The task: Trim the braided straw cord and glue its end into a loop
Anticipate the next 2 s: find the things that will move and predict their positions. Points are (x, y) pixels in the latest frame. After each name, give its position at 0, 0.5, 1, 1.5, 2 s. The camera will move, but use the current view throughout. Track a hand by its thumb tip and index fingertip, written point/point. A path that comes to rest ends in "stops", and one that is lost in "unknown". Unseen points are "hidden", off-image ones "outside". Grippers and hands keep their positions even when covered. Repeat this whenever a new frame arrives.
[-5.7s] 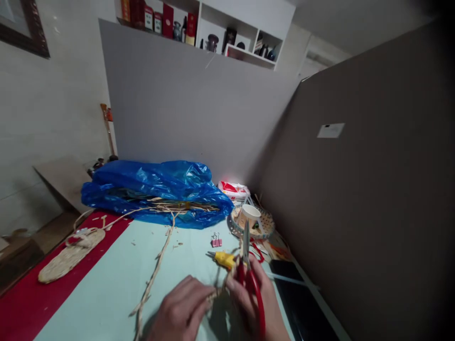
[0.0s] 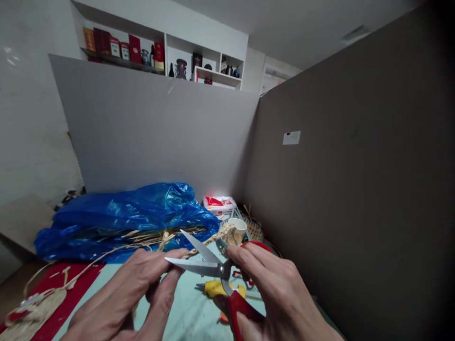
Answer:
red-handled scissors: (225, 273) (224, 276) (224, 274) (224, 273) (245, 248)
braided straw cord: (199, 248) (210, 247) (213, 248) (213, 254) (208, 256)
right hand: (248, 293)/(228, 267) (242, 293)/(227, 281) (235, 294)/(230, 291) (237, 289)/(232, 295) (235, 255)/(233, 241)

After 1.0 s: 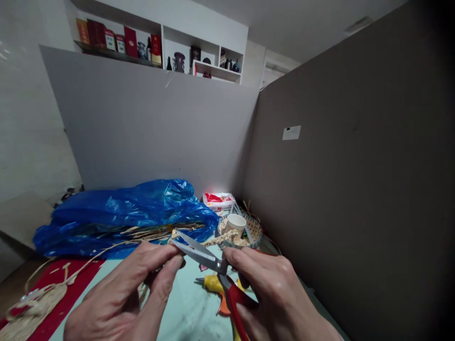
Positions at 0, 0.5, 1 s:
red-handled scissors: (222, 268) (221, 267) (243, 243)
braided straw cord: (210, 242) (211, 249) (205, 251)
right hand: (232, 288)/(227, 284) (234, 283)/(229, 289) (233, 249)/(230, 236)

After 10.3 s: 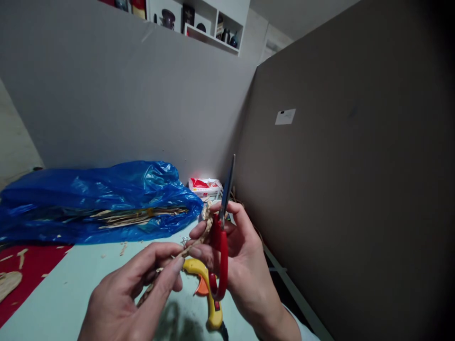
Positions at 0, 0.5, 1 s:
right hand: (182, 262)/(213, 212) (196, 246)/(207, 219) (191, 245)/(208, 214)

